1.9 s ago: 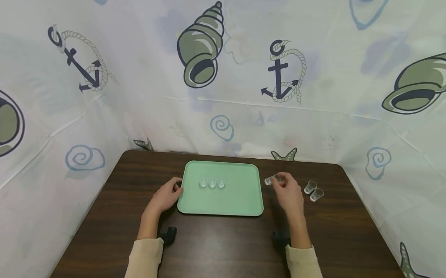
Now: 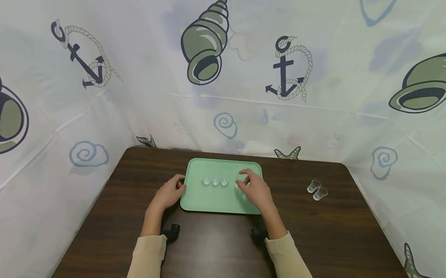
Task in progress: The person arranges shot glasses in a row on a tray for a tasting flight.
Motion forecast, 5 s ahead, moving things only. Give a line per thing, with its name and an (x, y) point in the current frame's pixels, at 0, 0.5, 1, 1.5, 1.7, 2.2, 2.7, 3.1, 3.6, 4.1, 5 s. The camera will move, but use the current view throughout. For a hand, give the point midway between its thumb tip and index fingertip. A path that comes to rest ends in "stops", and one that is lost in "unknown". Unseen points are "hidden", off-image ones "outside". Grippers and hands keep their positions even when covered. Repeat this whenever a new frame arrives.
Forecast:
right hand: (232, 177) (228, 177) (226, 175) (228, 174) (232, 173) (246, 176) (261, 177) (275, 177) (292, 177) (311, 181) (317, 188)

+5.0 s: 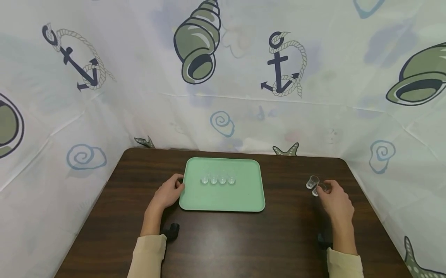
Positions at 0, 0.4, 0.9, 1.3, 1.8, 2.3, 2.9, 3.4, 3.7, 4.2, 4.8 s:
clear shot glass: (318, 190) (319, 190) (319, 190) (318, 191) (317, 191) (314, 189) (305, 186) (298, 184) (292, 182) (279, 180) (261, 178)
right hand: (316, 185) (315, 185) (315, 187) (314, 187) (315, 187) (314, 184) (306, 182) (298, 178) (292, 177) (278, 175) (259, 172)

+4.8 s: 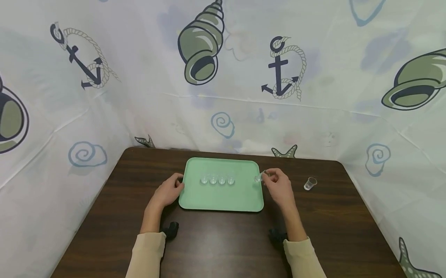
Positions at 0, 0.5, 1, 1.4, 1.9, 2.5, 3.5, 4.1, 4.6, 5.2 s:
clear shot glass: (261, 178) (253, 179) (248, 180) (244, 179) (241, 179) stops
right hand: (258, 173) (249, 174) (241, 175) (237, 176) (234, 176) (238, 177) (276, 174) (300, 174) (304, 178) (302, 183)

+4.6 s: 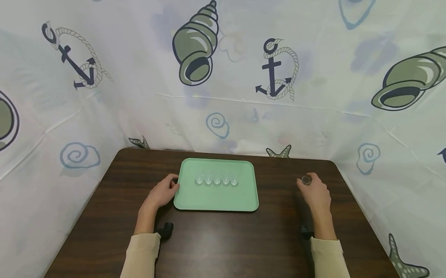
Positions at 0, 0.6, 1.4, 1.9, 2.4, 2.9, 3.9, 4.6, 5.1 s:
clear shot glass: (305, 181) (304, 182) (302, 183) (300, 182) (299, 181) (292, 180) (282, 179) (272, 177) (261, 175)
right hand: (297, 177) (295, 183) (297, 182) (297, 181) (298, 179) (291, 178) (280, 177) (270, 175) (259, 174)

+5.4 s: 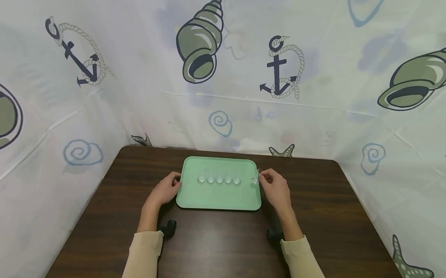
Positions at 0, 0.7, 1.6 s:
clear shot glass: (256, 178) (247, 179) (246, 179)
right hand: (253, 175) (244, 179) (241, 179)

